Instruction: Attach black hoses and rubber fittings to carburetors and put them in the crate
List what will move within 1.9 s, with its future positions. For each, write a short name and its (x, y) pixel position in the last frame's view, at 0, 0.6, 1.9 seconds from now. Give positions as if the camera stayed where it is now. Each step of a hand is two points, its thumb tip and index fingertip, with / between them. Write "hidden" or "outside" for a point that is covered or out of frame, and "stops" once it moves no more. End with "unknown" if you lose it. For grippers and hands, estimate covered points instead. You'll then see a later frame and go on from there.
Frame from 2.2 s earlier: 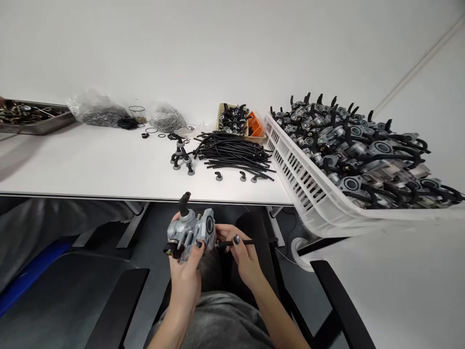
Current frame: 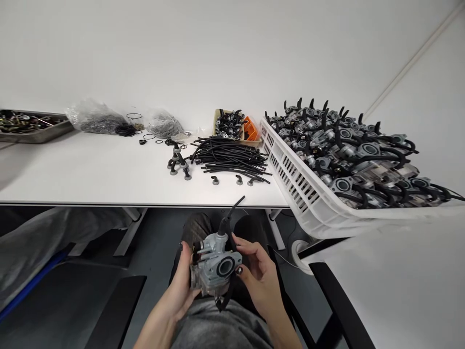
silver carburetor: (216, 268) (229, 299) (200, 241)
black rubber hose: (230, 228) (202, 251) (199, 220)
left hand: (188, 238)/(218, 244) (217, 248)/(230, 266) (203, 241)/(188, 228)
right hand: (239, 265)/(235, 251) (250, 319)/(237, 245) (234, 265)/(223, 262)

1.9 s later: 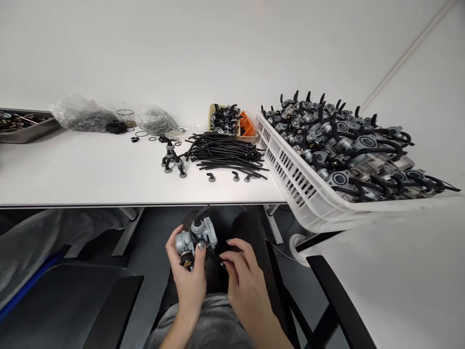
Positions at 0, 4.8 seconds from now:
silver carburetor: (196, 239) (413, 150)
right hand: (232, 263)/(220, 260) (399, 147)/(397, 131)

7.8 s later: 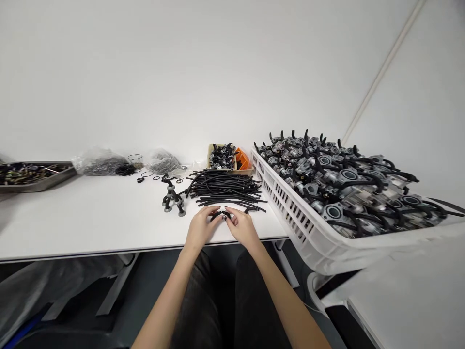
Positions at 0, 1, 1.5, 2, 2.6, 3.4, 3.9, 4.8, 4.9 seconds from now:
black rubber elbow fitting with metal cap: (216, 215) (211, 219) (161, 224) (158, 216) (157, 216) (158, 216) (158, 216) (144, 223) (144, 223)
black rubber elbow fitting with metal cap: (227, 215) (221, 220) (172, 225) (167, 219) (168, 219) (169, 219) (169, 218) (155, 226) (155, 225)
left hand: (221, 215)/(221, 209) (217, 215)/(222, 214) (165, 219)/(169, 217) (160, 212)/(165, 210) (156, 214)/(160, 209) (166, 218)/(164, 212) (173, 221)/(165, 208) (159, 229)/(152, 218) (157, 226)/(152, 214)
right hand: (229, 218)/(223, 207) (254, 211)/(254, 202) stops

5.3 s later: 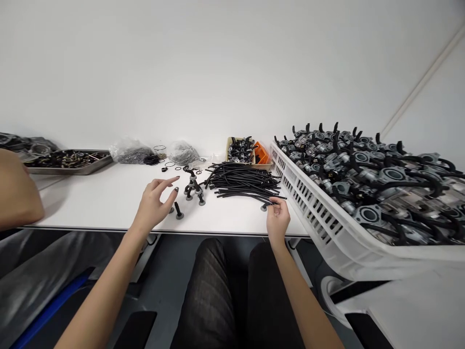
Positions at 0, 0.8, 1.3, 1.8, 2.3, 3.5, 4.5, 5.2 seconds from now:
left hand: (177, 189)/(179, 178) (164, 196)/(168, 185) (155, 206)/(158, 197) (168, 211)/(172, 202) (164, 210)/(168, 205) (165, 209)/(169, 203) (223, 222)/(226, 216) (244, 167)/(245, 165)
right hand: (271, 206)/(270, 198) (272, 206)/(270, 199) (273, 206)/(271, 199) (187, 221)/(186, 214) (177, 217)/(175, 213) (178, 216)/(175, 212) (275, 208)/(272, 202) (267, 206)/(262, 199)

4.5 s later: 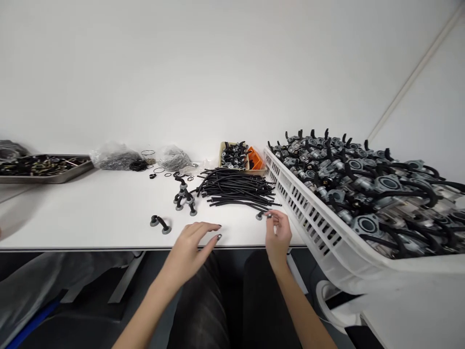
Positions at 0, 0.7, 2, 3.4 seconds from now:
black rubber elbow fitting with metal cap: (260, 215) (261, 216) (261, 222) (254, 228)
left hand: (216, 236)/(219, 229) (238, 174)/(239, 172) (249, 211)/(260, 211) (250, 151)/(247, 147)
right hand: (271, 218)/(268, 212) (262, 215)/(257, 207) (262, 216)/(258, 206) unknown

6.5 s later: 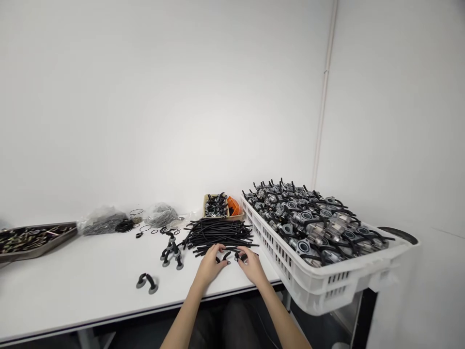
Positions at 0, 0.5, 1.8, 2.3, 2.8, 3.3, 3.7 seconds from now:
black rubber elbow fitting with metal cap: (225, 257) (226, 257) (228, 258) (234, 253) stops
left hand: (228, 258)/(226, 249) (228, 255)/(225, 246) (220, 248)/(219, 242) (238, 245)/(238, 241) (237, 247)/(237, 243) stops

